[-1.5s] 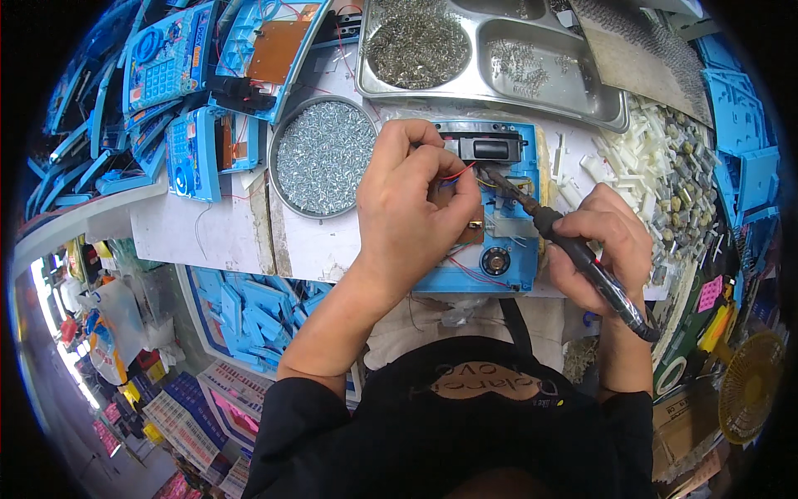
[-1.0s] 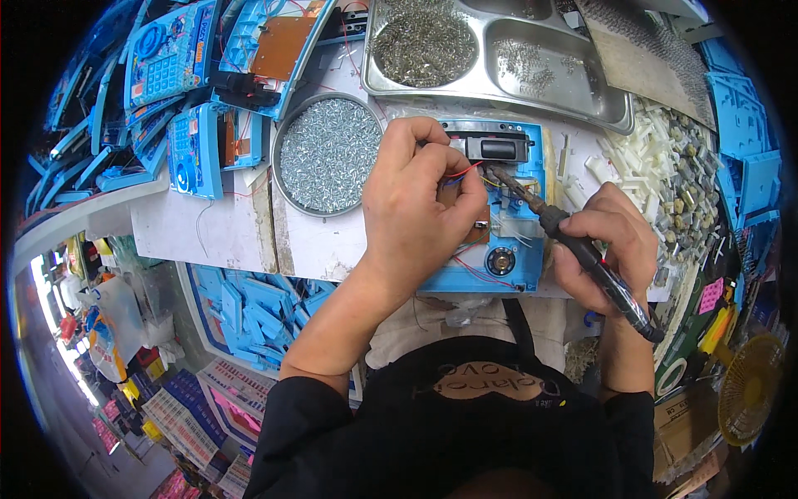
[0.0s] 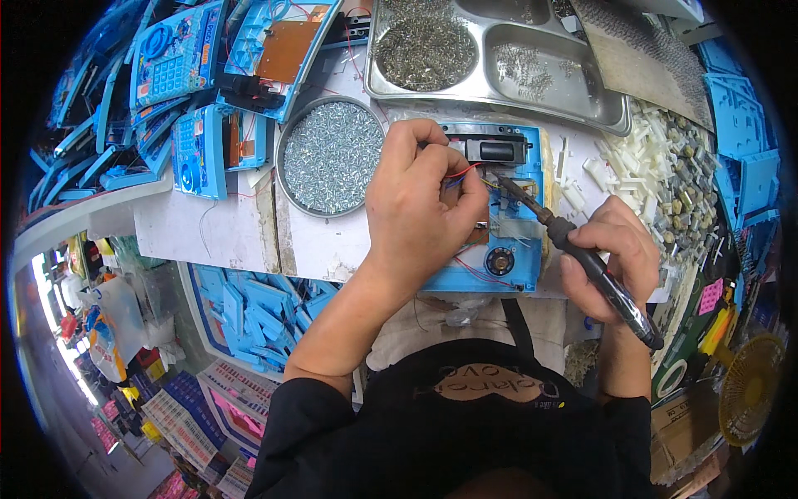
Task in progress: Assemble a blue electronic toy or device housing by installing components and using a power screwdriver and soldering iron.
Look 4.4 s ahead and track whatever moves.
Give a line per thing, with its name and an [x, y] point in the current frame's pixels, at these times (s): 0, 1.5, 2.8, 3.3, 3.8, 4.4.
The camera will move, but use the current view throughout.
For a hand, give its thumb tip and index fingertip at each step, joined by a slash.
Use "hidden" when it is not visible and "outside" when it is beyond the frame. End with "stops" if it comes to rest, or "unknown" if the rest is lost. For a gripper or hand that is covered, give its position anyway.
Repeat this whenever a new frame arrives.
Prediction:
soldering iron: [580, 253] [575, 246] [590, 250] [625, 234] [585, 231] [591, 295]
right hand: [564, 252]/[578, 234] [556, 243]/[568, 221] [576, 250]/[593, 231] [586, 262]/[627, 220] [547, 243]/[575, 208] [582, 301]/[587, 283]

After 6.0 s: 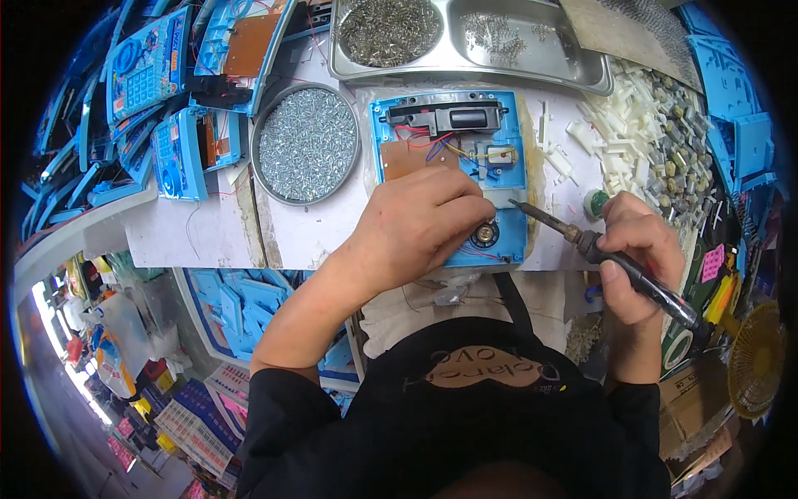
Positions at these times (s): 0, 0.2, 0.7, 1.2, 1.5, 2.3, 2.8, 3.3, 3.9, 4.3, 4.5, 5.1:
soldering iron: [607, 256] [595, 259] [582, 265] [585, 266] [606, 271] [635, 258] [619, 226] [607, 223] [604, 221] [606, 221] [603, 220] [659, 252]
left hand: [468, 228]/[485, 215] [466, 225]/[479, 212] [464, 226]/[476, 213] [465, 226]/[477, 216] [464, 226]/[478, 215] [470, 160]/[473, 147] [479, 159]/[482, 146] stops
right hand: [599, 266]/[606, 240] [588, 267]/[593, 245] [571, 269]/[572, 251] [575, 271]/[577, 253] [597, 279]/[604, 257] [634, 273]/[642, 247] [606, 227]/[615, 203] [591, 221]/[600, 198] [591, 220]/[599, 196] [593, 220]/[602, 196] [588, 219]/[597, 196] [664, 267]/[677, 241]

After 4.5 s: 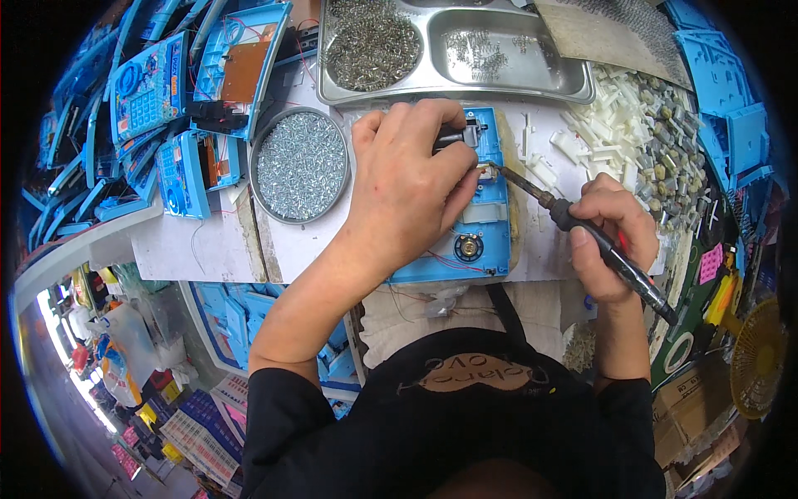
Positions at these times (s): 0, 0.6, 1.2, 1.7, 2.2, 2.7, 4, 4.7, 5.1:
soldering iron: [586, 230] [647, 258] [756, 312] hidden hidden hidden hidden hidden hidden
left hand: [464, 176]/[465, 164] [461, 176]/[461, 165] [438, 171]/[438, 156] [446, 173]/[443, 160] [465, 177]/[462, 166] [397, 205]/[393, 187] [429, 243]/[450, 224] [430, 220]/[440, 202] [448, 208]/[467, 182]
right hand: [571, 230]/[578, 206] [652, 274]/[665, 247] [763, 305]/[761, 304] [718, 287]/[715, 256] [522, 193]/[523, 175] [502, 203]/[504, 166] [473, 262]/[482, 249] [494, 191]/[508, 172] [494, 176]/[515, 174]

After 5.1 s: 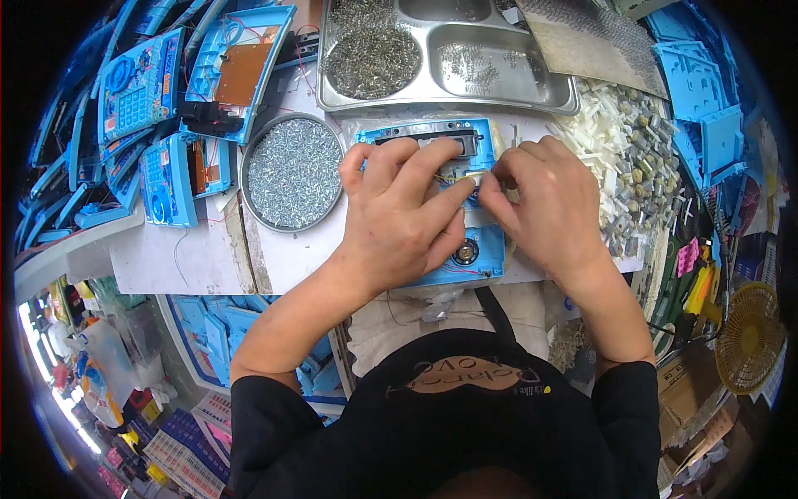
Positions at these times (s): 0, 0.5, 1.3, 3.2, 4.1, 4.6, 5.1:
blue plastic back cover: [722, 137] [722, 137] [722, 137] [436, 156] [436, 197] [441, 193] [438, 205]
left hand: [447, 212]/[465, 188] [454, 212]/[461, 187] [450, 180]/[464, 159] [429, 193]/[351, 114] [407, 235]/[360, 180] [308, 190]/[296, 185] [317, 175]/[307, 174]
right hand: [489, 182]/[508, 181] [493, 179]/[506, 176] [480, 180]/[493, 172] [515, 221]/[538, 152] [492, 247]/[479, 188] [501, 224]/[491, 187] [335, 147]/[334, 142]

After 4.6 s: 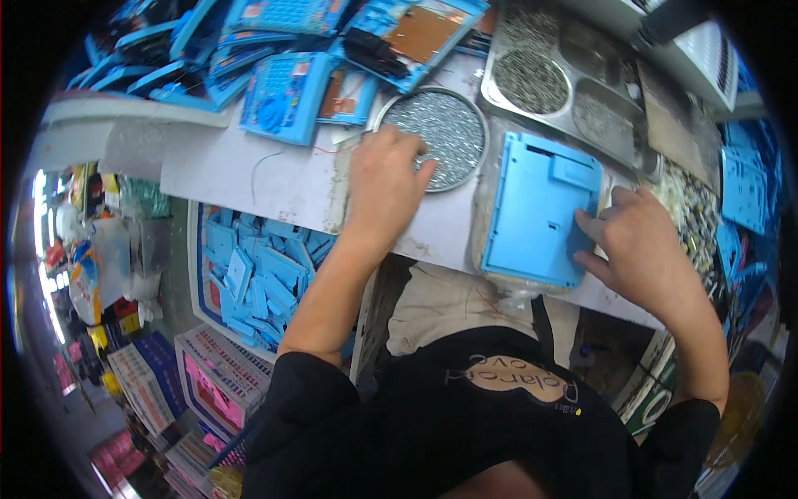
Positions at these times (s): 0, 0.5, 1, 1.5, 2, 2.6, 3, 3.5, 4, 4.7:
left hand: [430, 163]/[421, 153] [445, 153]/[436, 149] [418, 154]/[411, 155] [476, 191]/[472, 188] [551, 305]/[545, 307] [472, 201]/[467, 206] [514, 164]/[495, 160] [428, 138]/[414, 134] [406, 143]/[401, 143] [456, 187]/[441, 189]
right hand: [588, 253]/[589, 222] [468, 138]/[469, 133] [614, 166]/[614, 164] [610, 154]/[603, 135] [555, 299]/[565, 287] [594, 232]/[602, 224] [603, 235]/[611, 224] [604, 206]/[613, 198] [440, 123]/[444, 122] [568, 269]/[581, 261]

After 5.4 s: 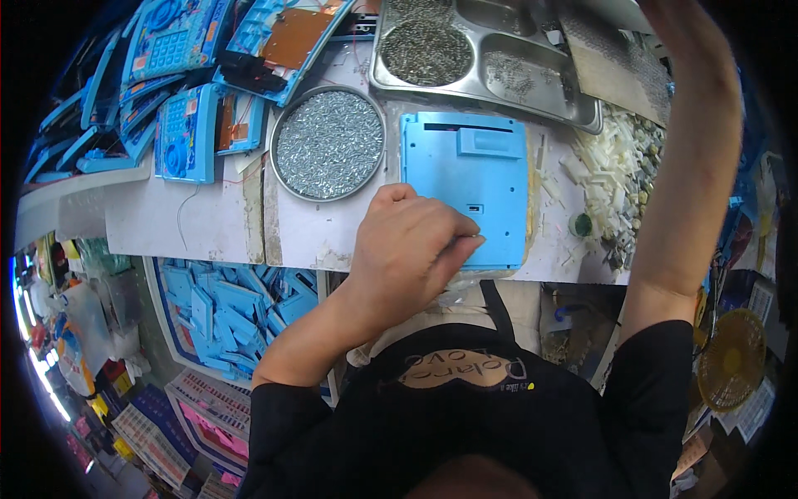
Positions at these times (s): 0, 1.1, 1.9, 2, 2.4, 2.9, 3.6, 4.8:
gray power screwdriver: hidden [657, 328] [620, 326] [639, 274] [647, 189] [622, 66] [604, 225] [502, 31]
left hand: [467, 242]/[467, 238] [461, 241]/[460, 234] [467, 243]/[466, 233] [464, 243]/[464, 235] [464, 246]/[463, 238] [466, 245]/[464, 240] [455, 225]/[457, 219] [344, 157]/[336, 154]

